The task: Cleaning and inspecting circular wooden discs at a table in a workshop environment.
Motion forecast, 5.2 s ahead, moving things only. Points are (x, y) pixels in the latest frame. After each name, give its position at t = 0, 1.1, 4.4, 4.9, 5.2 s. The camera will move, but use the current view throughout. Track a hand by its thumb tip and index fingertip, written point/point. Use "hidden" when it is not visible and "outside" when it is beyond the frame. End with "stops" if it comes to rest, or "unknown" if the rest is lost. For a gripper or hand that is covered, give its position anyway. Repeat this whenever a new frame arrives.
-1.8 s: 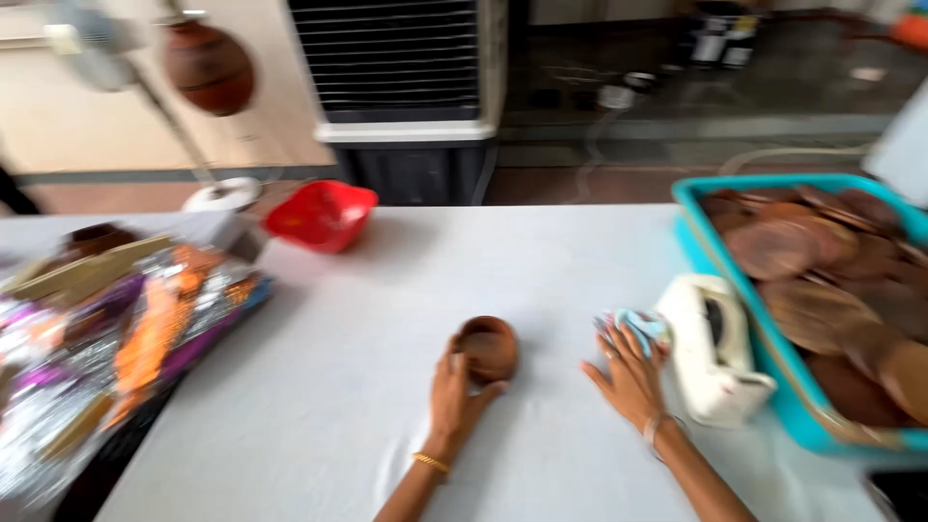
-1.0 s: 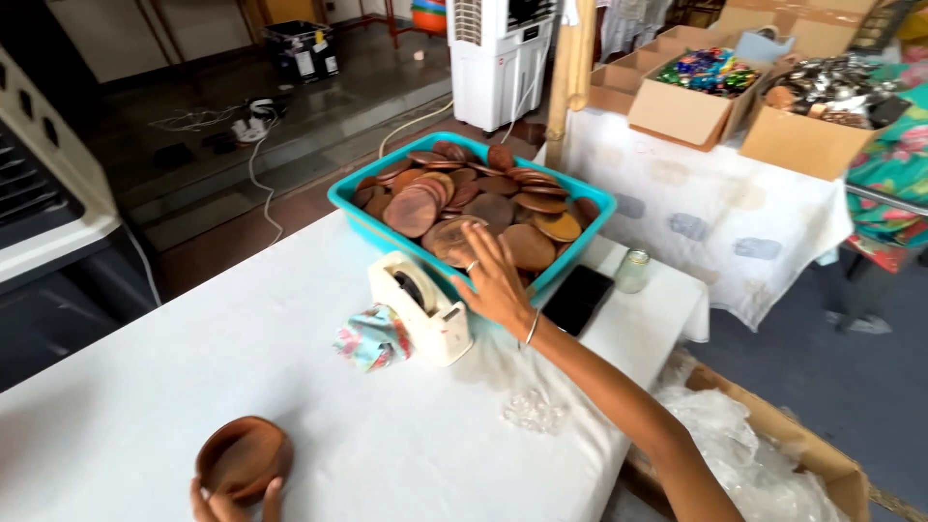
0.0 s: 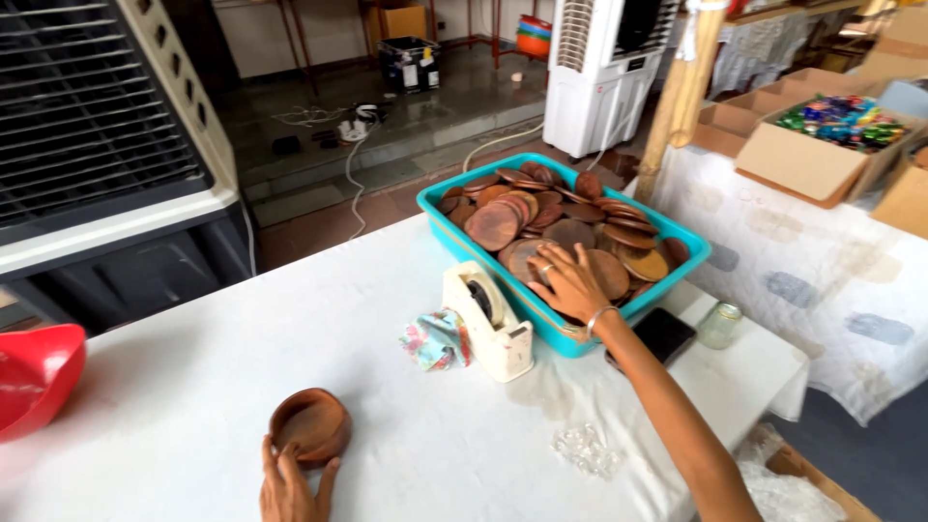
large light-brown wooden disc: (605, 274) (610, 230) (606, 284) stops
left hand: (337, 461)/(292, 446) (363, 470)/(333, 446) unknown
right hand: (529, 282)/(531, 257) (630, 232)/(649, 219) (503, 231)/(495, 209) (504, 183)/(513, 172) (482, 244)/(498, 204)

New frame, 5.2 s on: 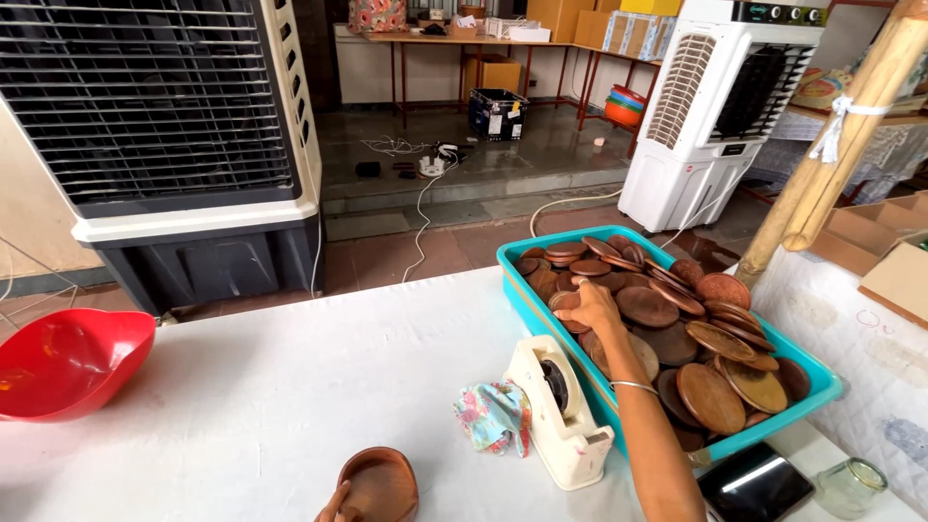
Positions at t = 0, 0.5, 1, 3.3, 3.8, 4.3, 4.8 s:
small reddish wooden disc: (566, 304) (568, 296) (392, 482) (377, 490) (377, 490) (377, 490) hidden
small brown wooden disc: hidden hidden hidden hidden (556, 261) (464, 396) (377, 480)
right hand: (556, 315)/(580, 275) (557, 303)/(581, 279) (388, 447)/(387, 431) (538, 296)/(518, 274) (574, 264)/(576, 268) (501, 396)/(490, 390) (427, 493)/(413, 489)

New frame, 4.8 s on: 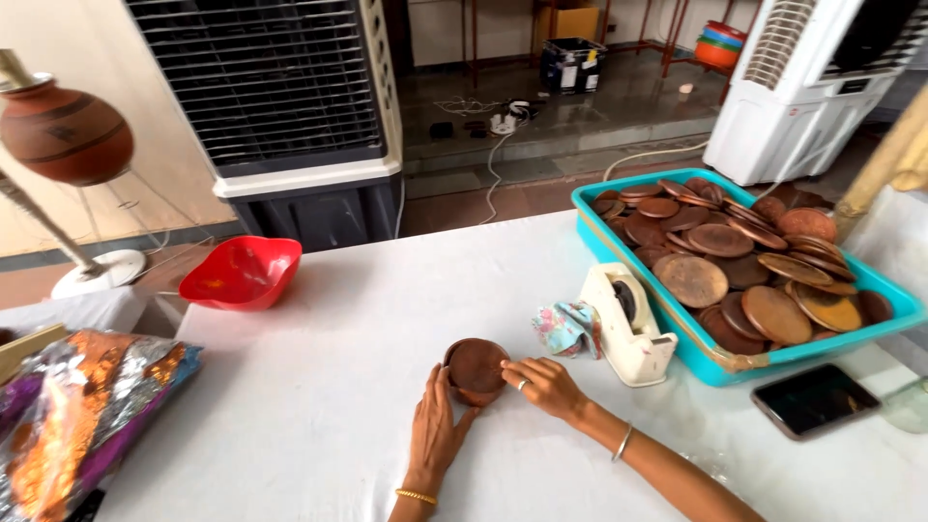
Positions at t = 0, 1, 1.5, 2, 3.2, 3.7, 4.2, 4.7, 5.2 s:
small carved tan wooden disc: hidden hidden hidden hidden hidden hidden (643, 194) (497, 344) (470, 370)
right hand: (518, 377)/(507, 371) (746, 234)/(751, 225) (662, 207)/(669, 207) (644, 225)/(653, 221) (551, 305)/(547, 295) (625, 192)/(628, 185) (657, 181)/(665, 175) (533, 350)/(518, 340) (510, 386)/(492, 374)

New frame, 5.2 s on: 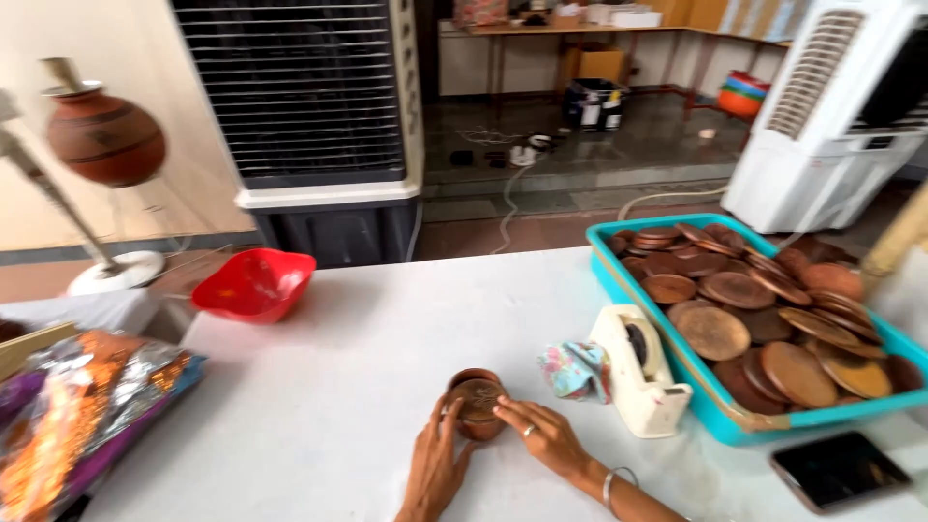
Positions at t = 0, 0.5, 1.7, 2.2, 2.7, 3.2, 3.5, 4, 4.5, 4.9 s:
large light-brown wooden disc: (799, 374) (799, 374) (720, 315) (666, 283) (666, 283) (666, 283) (666, 283) (666, 283) hidden hidden
small carved tan wooden disc: (477, 399) (592, 326) (661, 249) stops
large orange-brown wooden disc: hidden hidden hidden hidden hidden (752, 357) (775, 343) (790, 356) (703, 267) (703, 267)
right hand: (517, 419)/(500, 405) (637, 336)/(637, 326) (745, 387)/(728, 344) (706, 301)/(703, 284) (686, 271)/(697, 270) (767, 417)/(745, 365) (771, 417)/(759, 349) (779, 352)/(792, 360) (748, 307)/(757, 290) (745, 389)/(735, 355)

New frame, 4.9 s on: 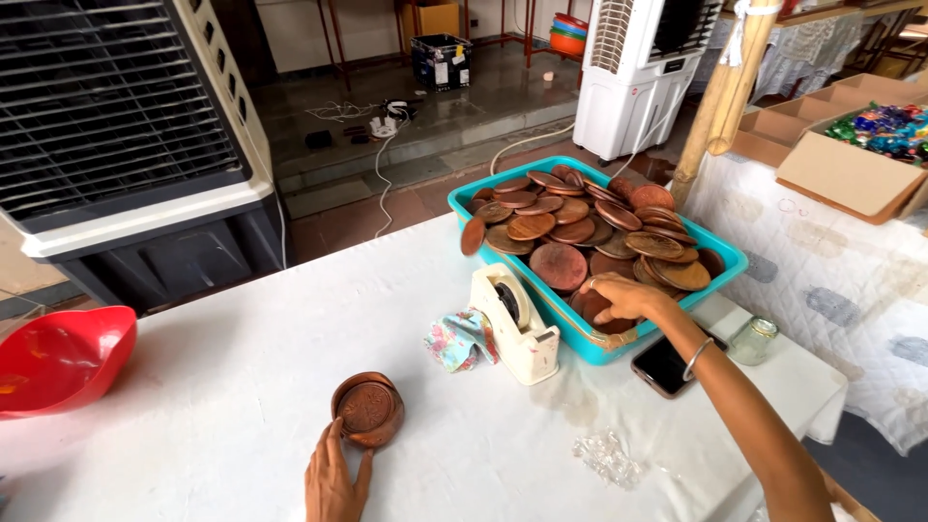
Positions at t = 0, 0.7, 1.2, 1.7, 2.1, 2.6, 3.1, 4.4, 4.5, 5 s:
small glossy wooden disc: (473, 235) (446, 269) (375, 386) (375, 392) (369, 400) (369, 400) (369, 400) hidden hidden hidden
small carved wooden disc: hidden hidden hidden hidden (611, 297) (613, 303) (578, 235) (367, 392) stops
left hand: (368, 452)/(333, 418) (386, 451)/(348, 418) (381, 436)/(332, 402) (376, 444)/(351, 400) (373, 435)/(336, 407) (369, 447)/(333, 411) (373, 447)/(335, 406) (365, 449)/(347, 402) stops
right hand: (593, 318)/(581, 289) (429, 282)/(453, 257) (373, 416)/(352, 354) (386, 402)/(374, 353) (604, 265)/(610, 226) (603, 293)/(602, 278) (600, 249)/(601, 233) (552, 284)/(553, 248) (599, 273)/(601, 237) (591, 302)/(586, 259)

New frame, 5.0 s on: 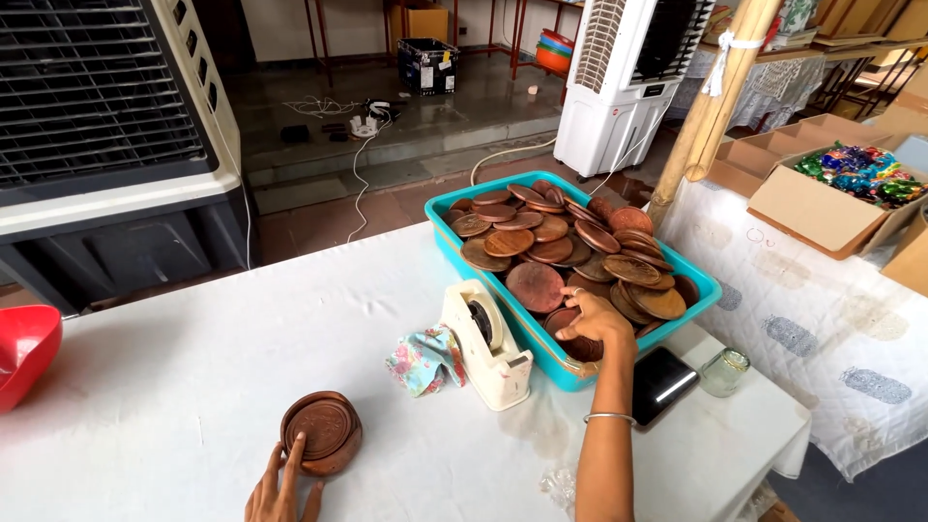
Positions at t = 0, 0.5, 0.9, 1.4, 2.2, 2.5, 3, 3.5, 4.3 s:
large pinkish wooden disc: hidden hidden (604, 264) (553, 305) stops
small dark carved wooden disc: hidden hidden hidden hidden (580, 337) (582, 335) (370, 378) (313, 425) (317, 420)
left hand: (318, 483)/(301, 433) (320, 485)/(303, 435) (325, 489)/(307, 435) (316, 478)/(297, 434) (320, 483)/(296, 433) (318, 484)/(294, 434) (317, 485)/(270, 443) (312, 486)/(267, 438) (315, 483)/(280, 448)
right hand: (563, 339)/(561, 293) (587, 318)/(590, 297) (635, 274)/(646, 265) (621, 315)/(665, 306) (583, 338)/(605, 316) (583, 336)/(596, 311) (387, 381)/(388, 364) (349, 425)/(351, 416) (330, 426)/(363, 422)

